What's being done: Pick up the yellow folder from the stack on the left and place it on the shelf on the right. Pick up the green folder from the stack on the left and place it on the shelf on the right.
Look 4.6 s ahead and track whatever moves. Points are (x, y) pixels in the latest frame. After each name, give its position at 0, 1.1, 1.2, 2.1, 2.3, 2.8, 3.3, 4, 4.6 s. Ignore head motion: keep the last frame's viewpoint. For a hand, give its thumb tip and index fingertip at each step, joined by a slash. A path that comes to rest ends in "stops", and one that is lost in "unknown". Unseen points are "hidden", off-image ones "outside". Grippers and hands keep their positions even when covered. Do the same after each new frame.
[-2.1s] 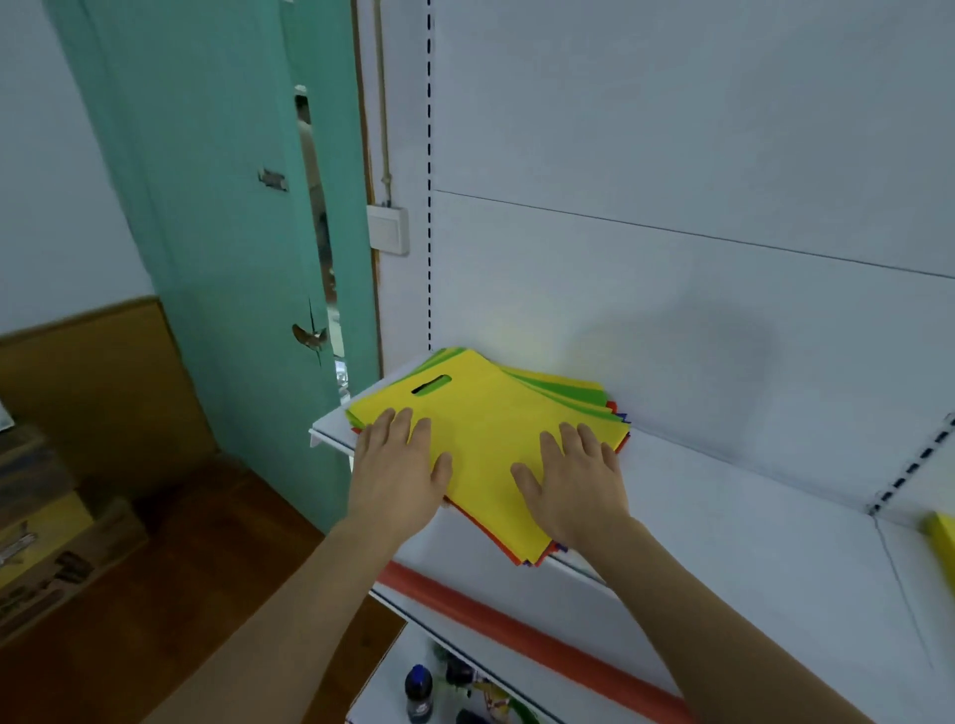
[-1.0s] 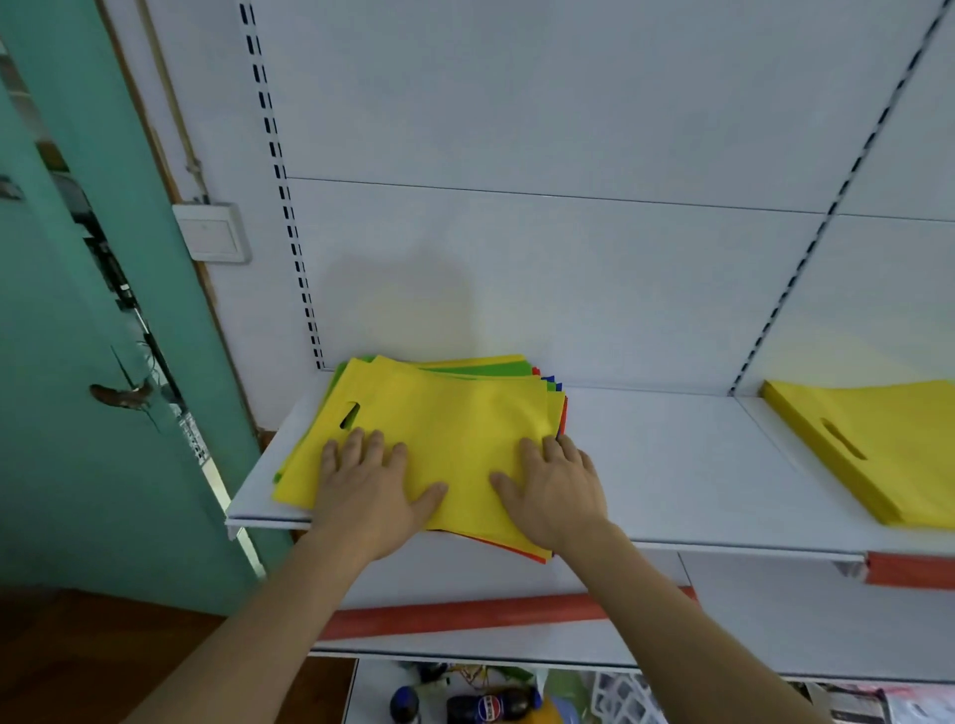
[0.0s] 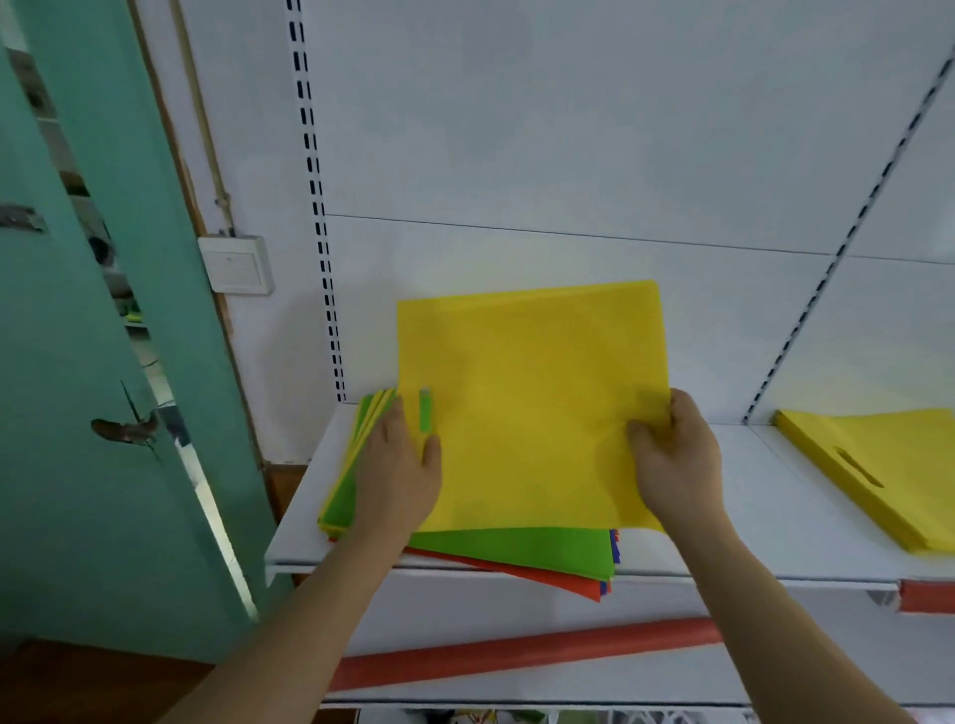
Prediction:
yellow bag-like folder with handle slot: (533, 408) outside outside outside outside (909, 466) stops
left hand: (434, 437)/(399, 399) (789, 461)/(794, 446) (846, 482)/(851, 464) (851, 465)/(838, 447) (832, 470)/(810, 456) (858, 492)/(819, 482) (863, 489)/(814, 459) (678, 575)/(617, 535) (467, 518)/(421, 489)
right hand: (638, 430)/(641, 410) outside outside outside outside outside outside (782, 575)/(758, 516) (537, 500)/(546, 449)

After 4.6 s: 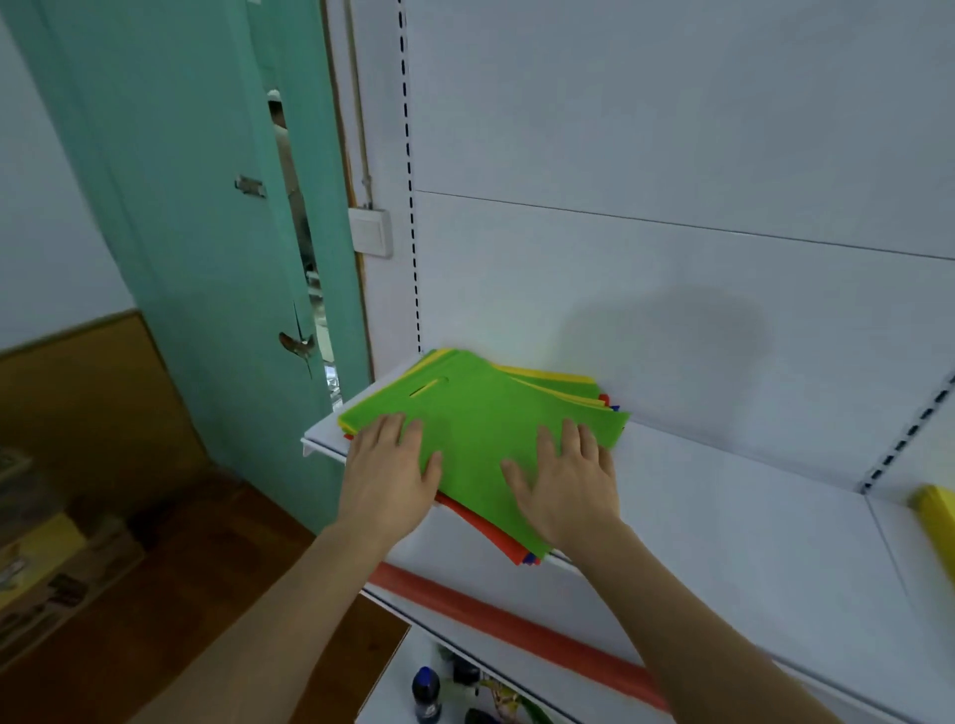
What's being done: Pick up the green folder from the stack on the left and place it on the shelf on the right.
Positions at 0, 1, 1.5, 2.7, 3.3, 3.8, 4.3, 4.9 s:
green bag-like folder with handle slot: (480, 436) (480, 436) (465, 423) (573, 378) outside outside hidden outside
left hand: (439, 454)/(417, 422) (451, 458)/(448, 424) (456, 457)/(450, 424) (474, 374)/(483, 363) (693, 467)/(714, 422) outside outside outside
right hand: (508, 464)/(549, 429) (493, 472)/(557, 460) (497, 442)/(547, 409) (653, 479)/(663, 472) outside unknown

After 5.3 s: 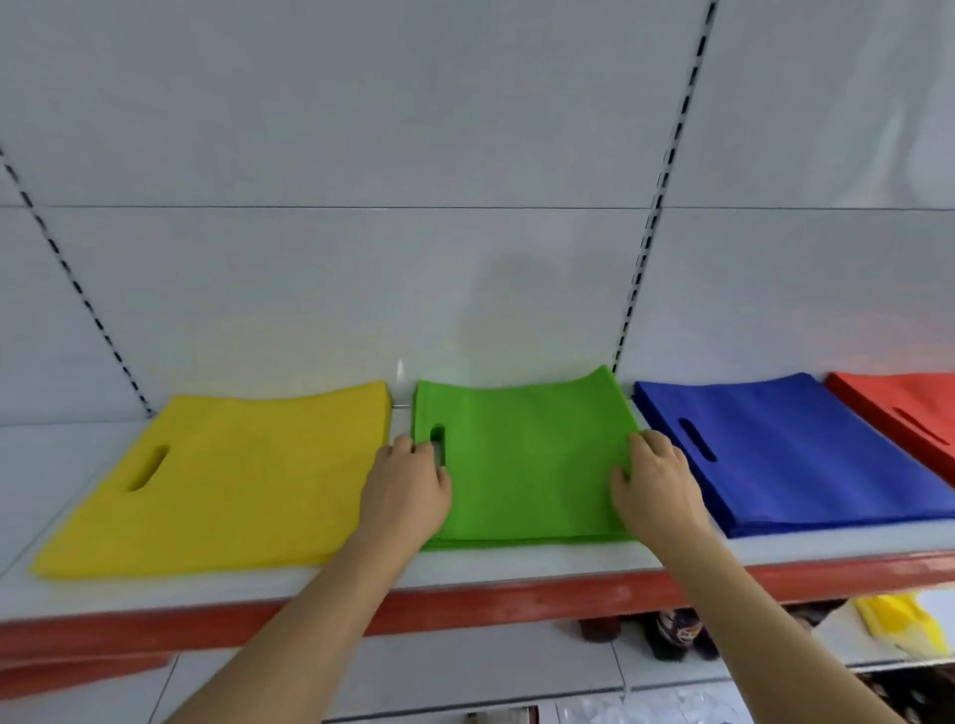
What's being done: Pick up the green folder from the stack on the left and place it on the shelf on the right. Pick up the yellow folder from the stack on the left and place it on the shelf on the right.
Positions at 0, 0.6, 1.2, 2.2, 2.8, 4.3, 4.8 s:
left hand: (438, 466)/(427, 458) (437, 461)/(423, 450) (252, 512)/(210, 469) outside outside outside outside
right hand: (623, 473)/(634, 448) (599, 469)/(633, 450) (376, 498)/(421, 435) outside outside outside outside

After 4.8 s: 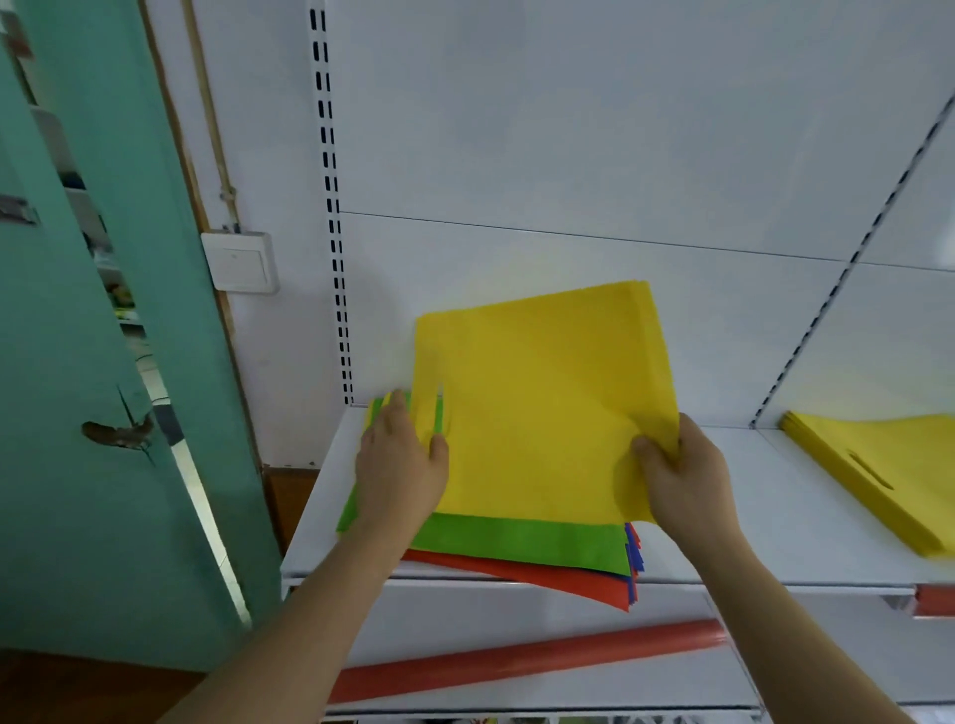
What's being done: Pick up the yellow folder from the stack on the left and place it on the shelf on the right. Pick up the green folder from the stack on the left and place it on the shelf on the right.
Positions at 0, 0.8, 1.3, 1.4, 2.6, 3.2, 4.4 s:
yellow bag-like folder with handle slot: (540, 408) (736, 441) outside outside outside (935, 472) (935, 472)
left hand: (437, 437)/(401, 399) (552, 436)/(558, 445) (886, 526)/(878, 479) (939, 549)/(933, 500) (854, 474)/(834, 467) (867, 493)/(829, 489) (692, 617)/(618, 576)
right hand: (645, 446)/(644, 443) (806, 546)/(816, 531) outside outside outside outside (787, 593)/(759, 530)

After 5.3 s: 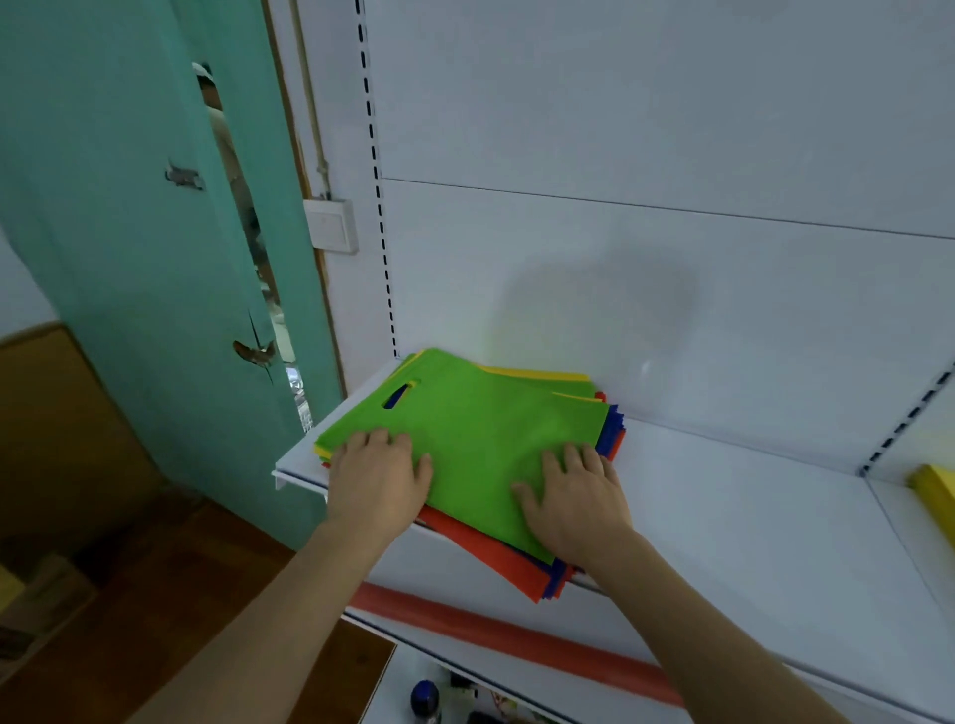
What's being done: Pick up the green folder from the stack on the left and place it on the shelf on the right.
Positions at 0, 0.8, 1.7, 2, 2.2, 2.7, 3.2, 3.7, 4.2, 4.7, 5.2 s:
pair of green bag-like folders: (470, 443) (453, 458) (525, 421) (550, 396) (580, 351) (593, 385) (781, 460) outside outside outside outside
left hand: (428, 458)/(401, 460) (451, 482)/(437, 444) (436, 413)/(421, 370) (443, 367)/(439, 347) (435, 331)/(429, 333) (448, 371)/(451, 373) (582, 407)/(590, 391) outside outside outside outside
right hand: (518, 482)/(547, 451) (523, 502)/(536, 449) (620, 445)/(613, 442) (656, 437)/(646, 441) (676, 445)/(669, 462) (671, 499)/(664, 511) outside unknown

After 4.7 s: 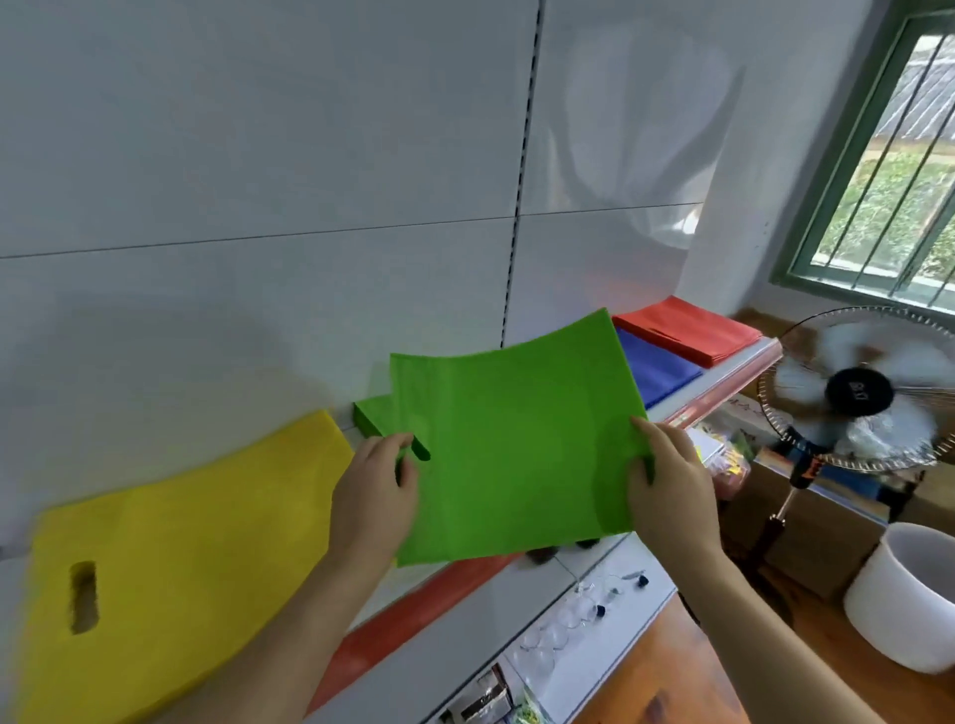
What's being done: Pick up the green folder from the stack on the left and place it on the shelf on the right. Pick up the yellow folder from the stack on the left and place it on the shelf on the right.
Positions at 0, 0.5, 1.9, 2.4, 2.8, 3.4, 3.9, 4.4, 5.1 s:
pair of green bag-like folders: (515, 448) (472, 427) (458, 413) stops
left hand: (405, 459)/(406, 436) (408, 445)/(396, 432) (429, 454)/(361, 451) outside unknown
right hand: (646, 471)/(637, 428) (578, 407)/(564, 384) (498, 437)/(482, 400) (223, 716)/(218, 605) outside unknown

